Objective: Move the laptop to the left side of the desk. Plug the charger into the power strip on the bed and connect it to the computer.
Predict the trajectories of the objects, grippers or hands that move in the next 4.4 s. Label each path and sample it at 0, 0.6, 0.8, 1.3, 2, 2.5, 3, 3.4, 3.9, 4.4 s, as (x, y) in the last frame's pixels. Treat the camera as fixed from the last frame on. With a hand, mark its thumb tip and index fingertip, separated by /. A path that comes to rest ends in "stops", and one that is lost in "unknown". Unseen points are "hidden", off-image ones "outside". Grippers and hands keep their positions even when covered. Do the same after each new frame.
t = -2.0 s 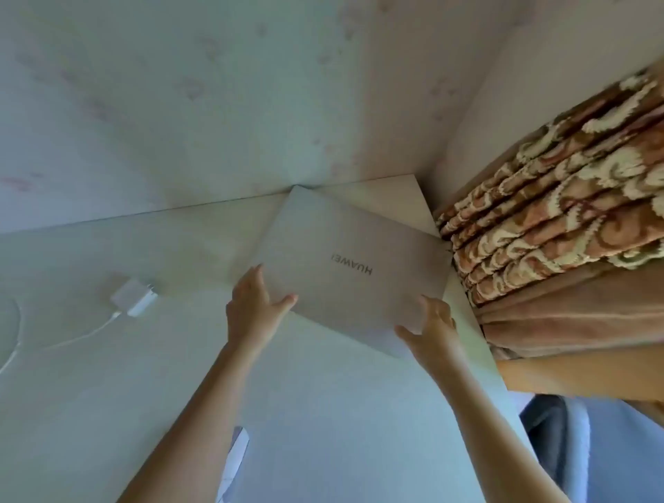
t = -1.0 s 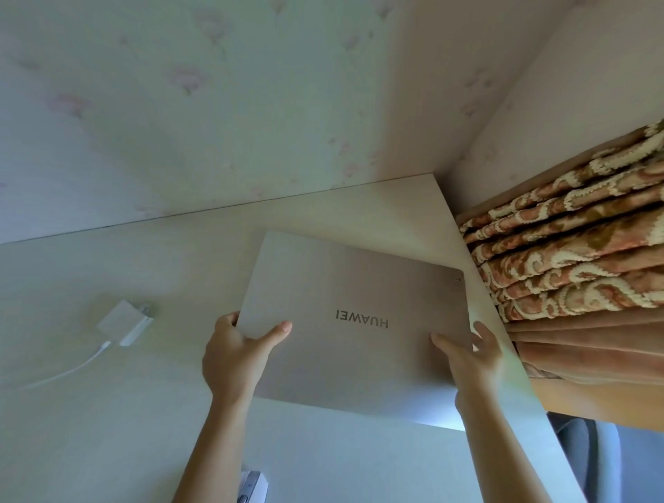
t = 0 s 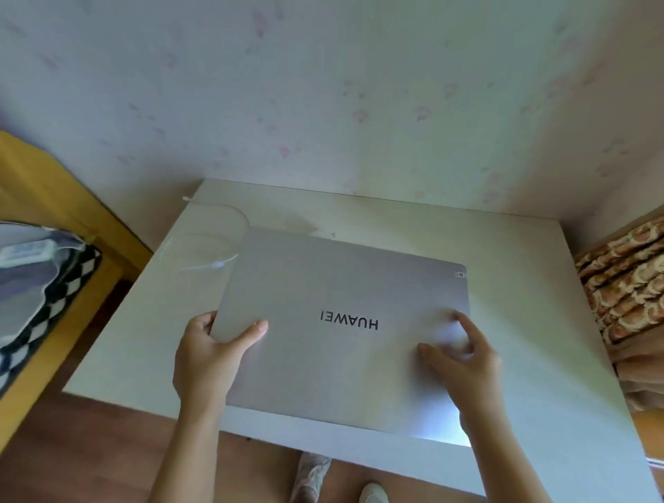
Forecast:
silver Huawei laptop: (348, 328) (232, 351) (233, 355) (240, 358) (257, 352) stops
white charger with cable: (328, 235) (328, 235) (328, 235) (328, 235) (328, 235) (328, 235) (328, 235) (302, 235) (265, 238) (176, 204)
left hand: (263, 320)/(228, 317) (137, 339)/(116, 336) (142, 348)/(124, 346) (136, 355)/(122, 343) (165, 348)/(140, 314) (255, 271)/(260, 244) (254, 221)/(246, 205) (225, 237)/(233, 215) (214, 219)/(220, 219) (140, 201)/(145, 191)
right hand: (421, 349)/(443, 312) (267, 363)/(296, 335) (263, 365)/(293, 339) (253, 374)/(286, 353) (239, 346)/(277, 325) (265, 261)/(294, 247) (285, 240)/(312, 229) (277, 237)/(282, 241) (249, 240)/(271, 228) (146, 217)/(166, 190)

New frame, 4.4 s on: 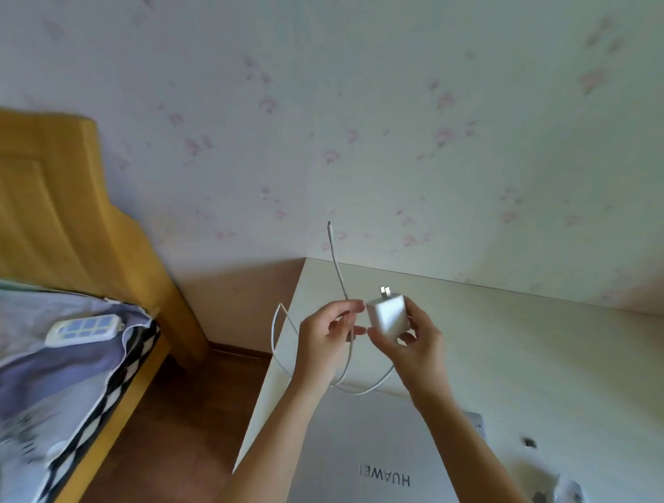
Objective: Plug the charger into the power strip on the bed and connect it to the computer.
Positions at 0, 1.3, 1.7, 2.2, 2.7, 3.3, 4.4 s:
white charger with cable: (388, 315) outside (35, 324) (100, 327) (101, 333) (105, 342) (46, 318)
left hand: (352, 312)/(362, 302) outside (44, 314)/(57, 322) (83, 327)/(89, 334) (94, 343)/(98, 319) (91, 353)/(96, 327) (119, 277)/(123, 273)
right hand: (369, 333)/(386, 302) outside (39, 336)/(42, 324) (95, 323)/(100, 325) (90, 320)/(97, 321) (91, 331)/(104, 329) (126, 295)/(142, 278)

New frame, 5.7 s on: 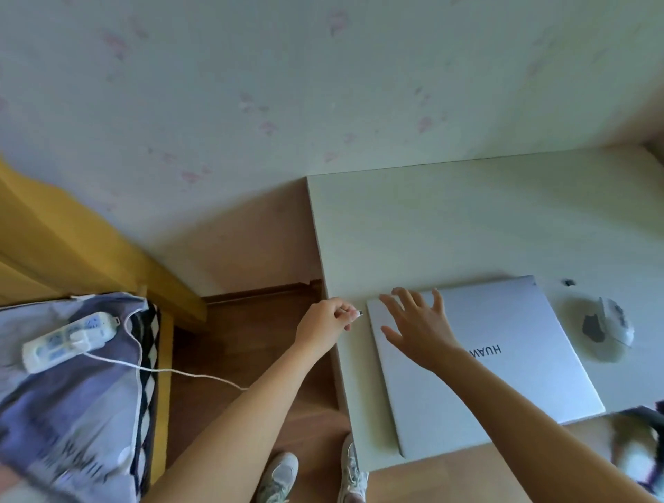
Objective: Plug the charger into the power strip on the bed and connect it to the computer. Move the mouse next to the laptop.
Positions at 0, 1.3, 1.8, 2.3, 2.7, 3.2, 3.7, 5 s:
silver Huawei laptop: (482, 361) (507, 344) (512, 351) (512, 349) (508, 354) (505, 358) (495, 358) (495, 358)
white charger with cable: (81, 340) (178, 313) (165, 320) (148, 322) (145, 323) (140, 323) (380, 340) (380, 340)
left hand: (358, 309)/(357, 316) (390, 279)/(394, 291) (400, 282)/(403, 290) (396, 289)/(398, 299) (389, 295)/(389, 304) (392, 312)/(385, 299) (431, 333)/(425, 292) (533, 304)/(505, 280)
right hand: (389, 337)/(391, 303) (406, 258)/(423, 282) (410, 259)/(430, 284) (404, 264)/(425, 286) (395, 272)/(415, 292) (400, 291)/(399, 295) (440, 320)/(442, 311) (580, 308)/(555, 290)

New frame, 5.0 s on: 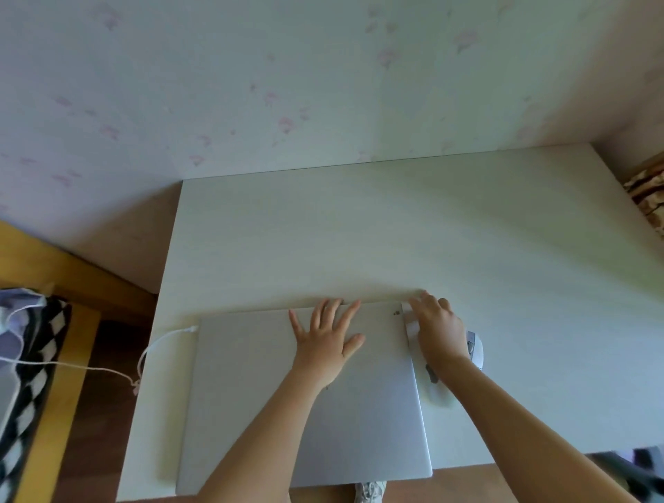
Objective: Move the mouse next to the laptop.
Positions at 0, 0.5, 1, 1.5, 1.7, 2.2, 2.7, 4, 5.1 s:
silver Huawei laptop: (306, 389) (306, 389) (307, 392) (324, 376) (328, 377) (330, 380) (332, 385) (312, 385) (314, 397)
left hand: (362, 333)/(353, 301) (403, 305)/(381, 299) (404, 302)/(375, 309) (389, 264)/(379, 293) (389, 263)/(378, 291) (392, 265)/(381, 293) (394, 266)/(380, 294) (389, 293)/(386, 299) (472, 337)/(476, 344)
right hand: (438, 341)/(419, 316) (420, 318)/(420, 303) (432, 306)/(435, 301) (422, 298)/(421, 295) (418, 299)/(421, 294) (409, 307)/(416, 301) (412, 309)/(412, 305) (382, 370)/(389, 340) (455, 362)/(465, 331)

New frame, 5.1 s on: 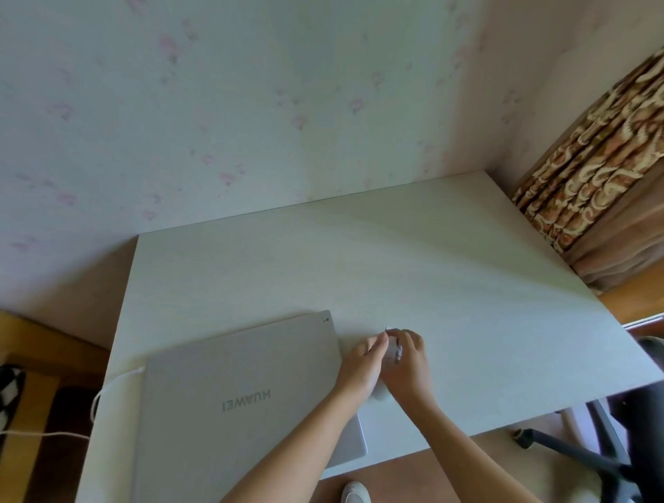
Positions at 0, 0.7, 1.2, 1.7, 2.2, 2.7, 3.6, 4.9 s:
white wireless mouse: (391, 355) (373, 267) (351, 248) (347, 253) (346, 255) (348, 258) (360, 290) (365, 351)
left hand: (384, 335)/(393, 342) (392, 331)/(360, 202) (356, 301)/(350, 186) (357, 309)/(355, 200) (356, 309)/(354, 204) (358, 310)/(357, 209) (381, 334)/(354, 221) (361, 378)/(356, 327)
right hand: (379, 361)/(386, 333) (387, 257)/(353, 256) (354, 247)/(357, 205) (346, 255)/(352, 207) (344, 251)/(351, 208) (355, 266)/(349, 211) (358, 279)/(348, 255) (355, 386)/(355, 349)

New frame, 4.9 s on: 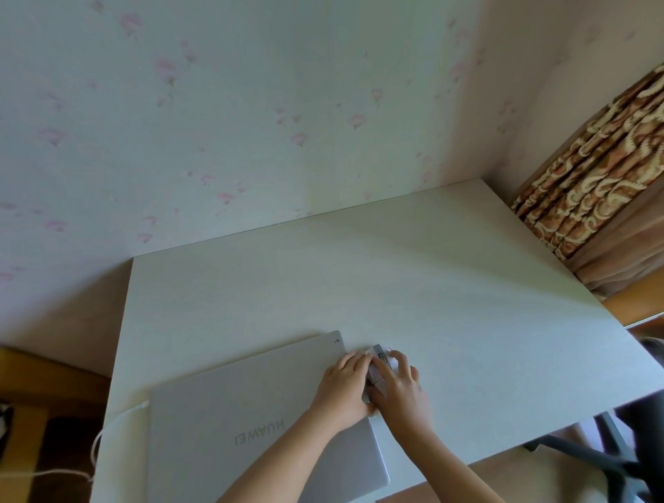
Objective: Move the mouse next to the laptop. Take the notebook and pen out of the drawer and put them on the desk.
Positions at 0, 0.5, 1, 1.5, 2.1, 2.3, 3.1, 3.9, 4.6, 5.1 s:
white wireless mouse: (378, 371) (385, 375) (385, 387) (385, 387) hidden hidden hidden hidden hidden hidden
left hand: (378, 402)/(369, 348) (371, 360)/(363, 333) (407, 333)/(404, 302) (585, 470)/(598, 412) unknown
right hand: (371, 410)/(368, 372) (386, 359)/(391, 336) (461, 344)/(467, 313) outside unknown

